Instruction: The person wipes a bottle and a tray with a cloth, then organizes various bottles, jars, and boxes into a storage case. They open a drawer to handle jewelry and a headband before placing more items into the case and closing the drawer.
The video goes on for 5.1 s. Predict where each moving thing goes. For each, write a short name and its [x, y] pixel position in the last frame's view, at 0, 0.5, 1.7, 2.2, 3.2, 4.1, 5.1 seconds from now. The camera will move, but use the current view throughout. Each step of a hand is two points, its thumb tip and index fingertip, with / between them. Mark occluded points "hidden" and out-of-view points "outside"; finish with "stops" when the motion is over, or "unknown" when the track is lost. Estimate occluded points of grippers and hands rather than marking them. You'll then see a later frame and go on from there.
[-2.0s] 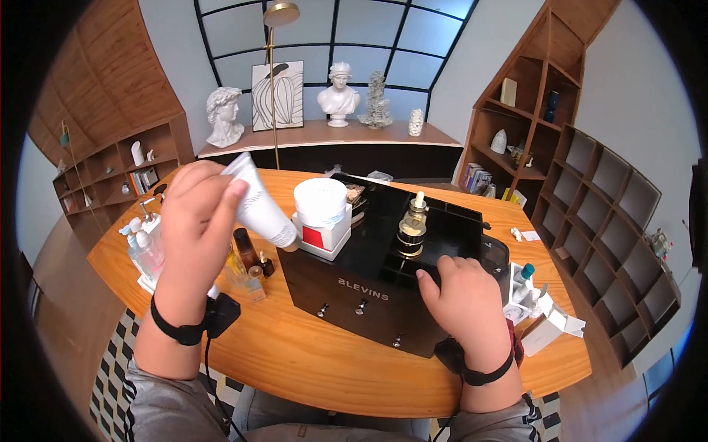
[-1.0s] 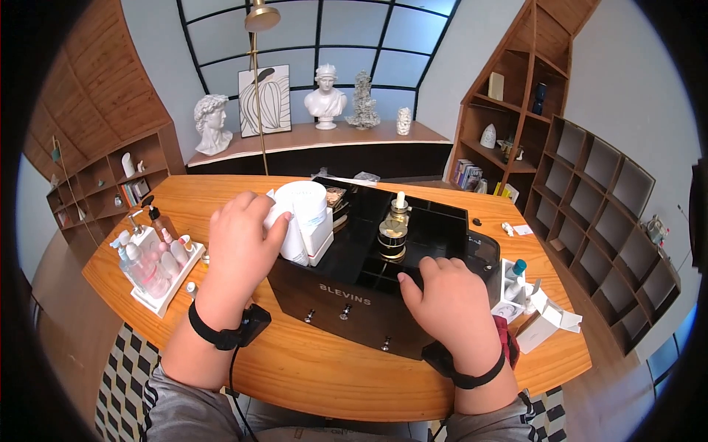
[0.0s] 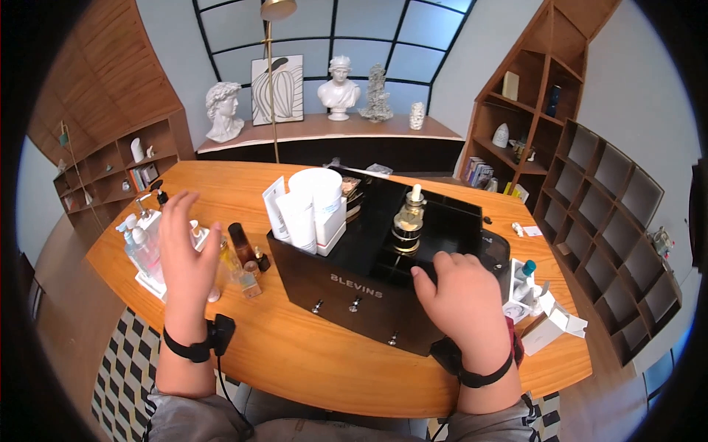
small white bottle with gray cap: [214, 293] [206, 286] [383, 189] [372, 205] stops
left hand: [212, 229]/[196, 197] [203, 291]/[194, 266] [372, 193]/[381, 159] [372, 195]/[372, 195] [307, 134]/[305, 123] [243, 249]/[233, 225] [227, 262]/[236, 225]

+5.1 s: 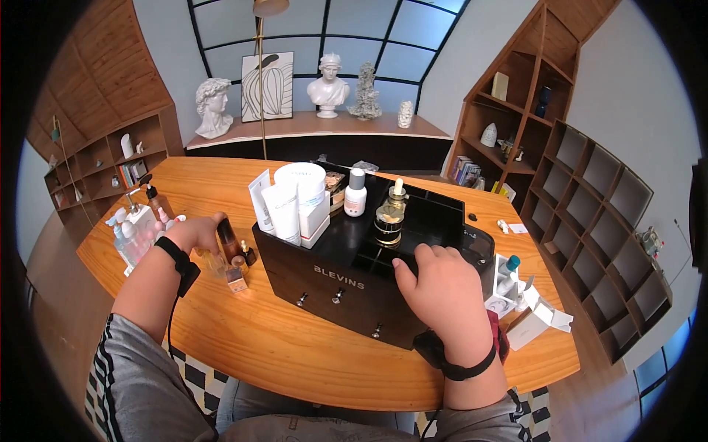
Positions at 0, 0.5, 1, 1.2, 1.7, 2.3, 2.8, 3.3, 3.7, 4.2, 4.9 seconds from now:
ribbed glass perfume bottle with yellow top: [215, 260] [211, 260] [191, 277] [189, 279] [195, 134] [365, 196] [354, 210] [362, 203] [365, 206] [364, 196] [364, 196]
left hand: [214, 256]/[223, 219] [207, 256]/[215, 215] [185, 284]/[191, 257] [182, 292]/[187, 265] [184, 176]/[184, 117] [338, 197]/[361, 175] [349, 212]/[367, 197] [351, 197]/[372, 173] [351, 199]/[370, 170] [229, 137]/[230, 117] [216, 245]/[219, 220]

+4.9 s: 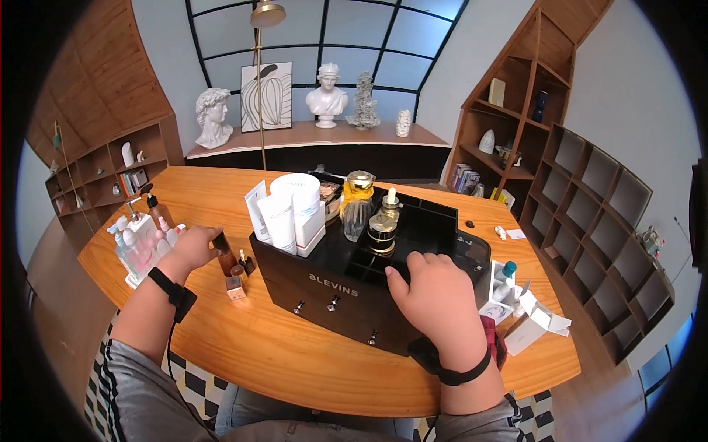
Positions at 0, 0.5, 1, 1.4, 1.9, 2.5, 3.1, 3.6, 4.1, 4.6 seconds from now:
amber bottle with black cap: [225, 253] [209, 269] [187, 188] [290, 212] [336, 218] [332, 213] stops
small square bottle with silver cap: [236, 288] [236, 288] [236, 288] [236, 288] hidden hidden [236, 285] [236, 291] [239, 299] [245, 303]
left hand: [215, 254]/[218, 230] [206, 262]/[196, 253] [168, 209]/[153, 184] [262, 231]/[250, 183] [332, 215]/[329, 186] [307, 206]/[311, 174] [238, 294]/[236, 268] [237, 299]/[232, 288] [232, 324]/[236, 299] [244, 321]/[249, 291]

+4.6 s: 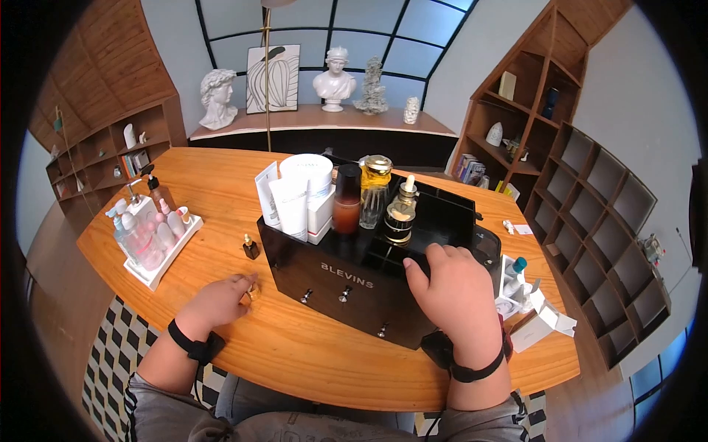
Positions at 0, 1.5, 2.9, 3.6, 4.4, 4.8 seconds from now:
small square bottle with silver cap: [249, 291] hidden [332, 233] stops
small bottle with round gold cap: hidden [358, 233] [347, 220] stops
small dark dropper bottle: [251, 248] hidden [248, 246] [201, 162] [315, 222] [317, 227]
left hand: [247, 310]/[254, 278] [355, 246]/[363, 226] [242, 238]/[240, 232] [189, 179]/[182, 170] [305, 232]/[308, 218] [311, 236]/[309, 223]

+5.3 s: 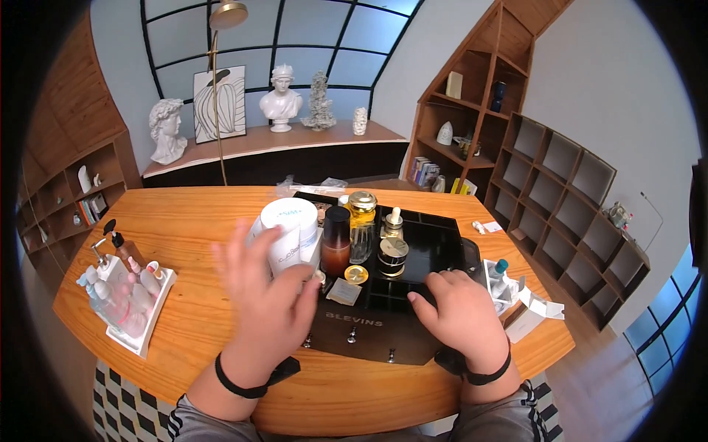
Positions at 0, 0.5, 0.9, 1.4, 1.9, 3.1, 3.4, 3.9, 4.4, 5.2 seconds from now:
black cosmetics storage case: [364, 297] [364, 297] [364, 297] [364, 297] [361, 295] [361, 268] stops
black jewelry drawer with white lining: [353, 334] [353, 334] [353, 334] [353, 334] [353, 334] [353, 334] [353, 334] [362, 301] [360, 317] [365, 317]
left hand: [297, 283]/[292, 279] [112, 286]/[124, 285] [113, 293]/[125, 295] [242, 248]/[236, 249] [257, 259]/[256, 258] [261, 256]/[250, 257] stops
right hand: [414, 296]/[435, 295] [416, 296]/[435, 293] [414, 297]/[434, 294] [414, 296]/[433, 293] [414, 295]/[434, 294] [411, 246]/[412, 239] [373, 324]/[384, 306] [357, 314]/[365, 313] [374, 367]/[378, 361] [480, 374]/[482, 366]

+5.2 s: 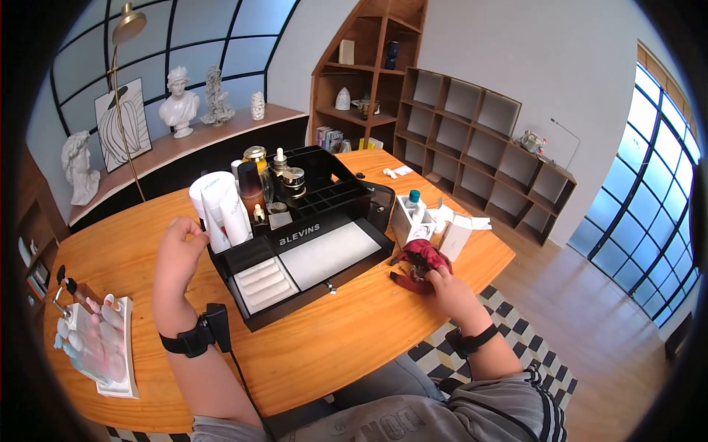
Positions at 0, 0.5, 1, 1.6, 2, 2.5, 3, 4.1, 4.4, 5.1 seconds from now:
red headband: [420, 280] [417, 274] [430, 250] [340, 255] stops
red fabric rose hair clip: [424, 255] [424, 255] [424, 255] [424, 255] [424, 255] [402, 269] [439, 249] hidden hidden [466, 283]
ornate metal hair ornament: hidden hidden hidden hidden hidden hidden [416, 274] [416, 276] [423, 264] [388, 241]
right hand: [432, 293]/[431, 286] [439, 289]/[435, 278] [455, 276]/[455, 263] [370, 268]/[356, 250] [367, 264]/[350, 250] [412, 281]/[416, 254] [440, 265]/[451, 247] [429, 269]/[429, 265] [438, 260]/[439, 258] [413, 244]/[410, 232]

